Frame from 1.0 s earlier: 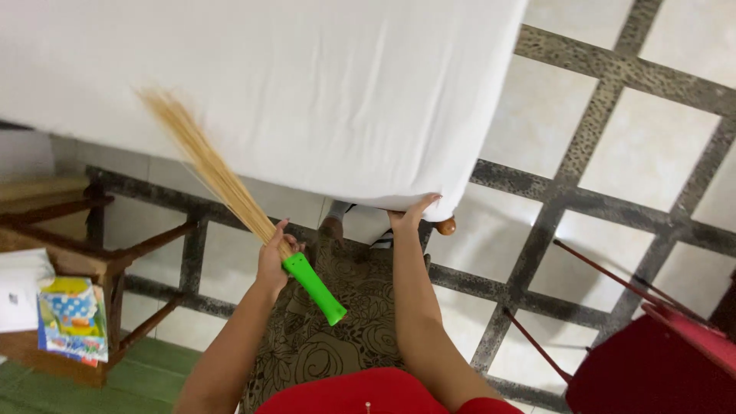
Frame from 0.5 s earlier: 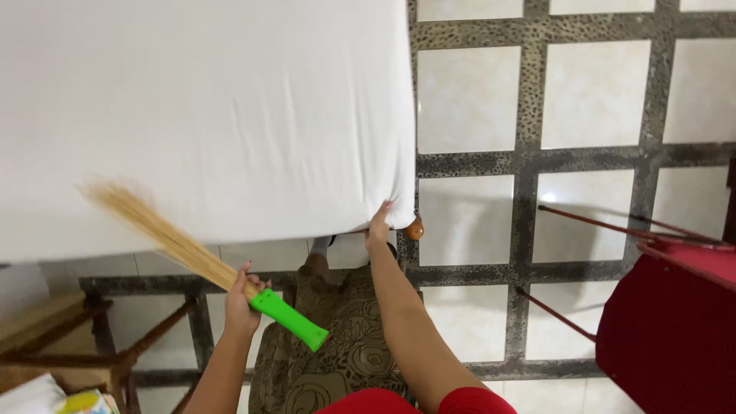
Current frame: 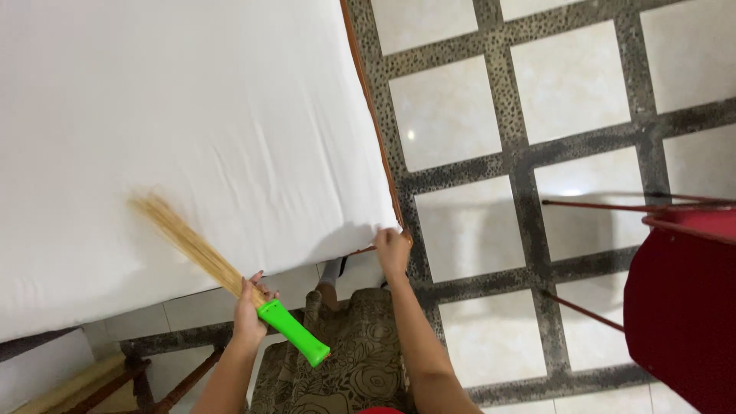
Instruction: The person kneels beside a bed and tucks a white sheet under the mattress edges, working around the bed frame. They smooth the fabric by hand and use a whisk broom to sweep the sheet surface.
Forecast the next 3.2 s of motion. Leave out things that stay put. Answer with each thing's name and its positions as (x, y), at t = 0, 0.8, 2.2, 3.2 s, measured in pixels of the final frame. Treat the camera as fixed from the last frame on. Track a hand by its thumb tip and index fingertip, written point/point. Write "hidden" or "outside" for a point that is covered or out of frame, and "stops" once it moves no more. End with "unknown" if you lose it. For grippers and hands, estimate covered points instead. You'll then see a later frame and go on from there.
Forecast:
whisk broom with green handle: (230, 279) (241, 270) (252, 207) (324, 59)
left hand: (243, 280)/(260, 275) (285, 270)/(287, 274) (254, 229)/(238, 229) (206, 227)/(184, 230)
right hand: (381, 228)/(381, 234) (300, 317)/(296, 310) (295, 225)/(292, 227) (338, 98)/(336, 109)

